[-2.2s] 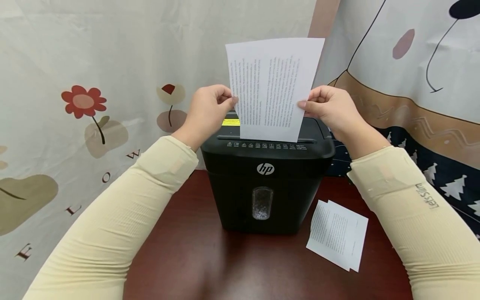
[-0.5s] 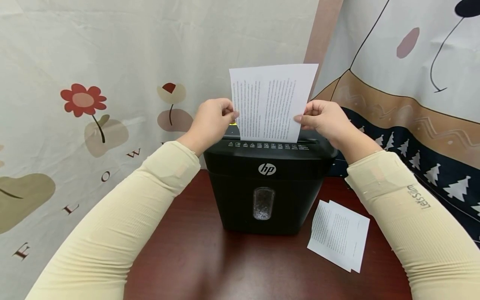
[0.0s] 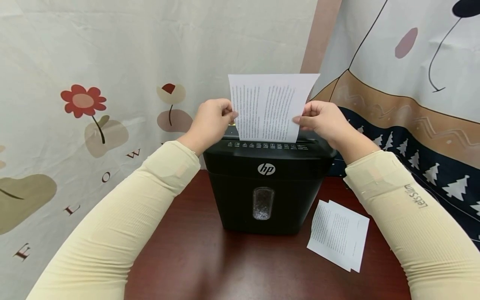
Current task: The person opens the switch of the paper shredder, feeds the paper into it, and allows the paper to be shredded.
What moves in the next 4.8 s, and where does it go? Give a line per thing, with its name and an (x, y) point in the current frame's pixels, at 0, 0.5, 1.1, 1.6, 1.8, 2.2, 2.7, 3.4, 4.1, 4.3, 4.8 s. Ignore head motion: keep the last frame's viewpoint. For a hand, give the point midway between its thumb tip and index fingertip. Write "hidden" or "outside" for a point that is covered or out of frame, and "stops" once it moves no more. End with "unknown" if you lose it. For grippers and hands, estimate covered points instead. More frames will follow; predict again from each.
printed white paper sheet: (270, 107) (267, 105) (266, 107) (266, 115) (266, 118) (266, 124) (265, 132) hidden hidden hidden hidden
left hand: (228, 118) (226, 117) (227, 120) (227, 120) (227, 120) (228, 123) (230, 126) (227, 128) (220, 134) (218, 138) (212, 150)
right hand: (288, 120) (286, 118) (285, 120) (286, 121) (287, 122) (288, 125) (287, 126) (291, 129) (311, 125) (318, 124) (337, 127)

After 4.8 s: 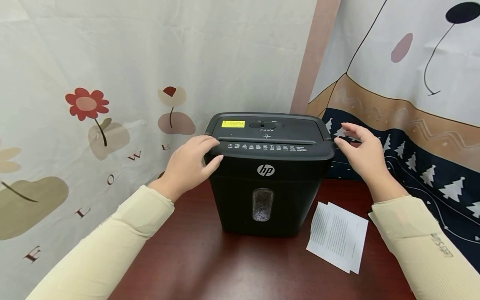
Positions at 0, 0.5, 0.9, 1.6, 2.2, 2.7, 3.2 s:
left hand: (213, 151) (207, 156) stops
right hand: (334, 130) (346, 143) (354, 154) (362, 181) (363, 200) (356, 216) (354, 226)

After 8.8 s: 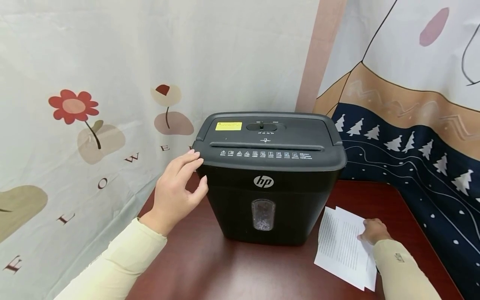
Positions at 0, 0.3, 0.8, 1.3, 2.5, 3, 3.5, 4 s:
printed white paper sheet: (342, 246) (342, 246) (342, 247) (342, 247) (339, 242) (344, 242) (348, 243) (360, 243)

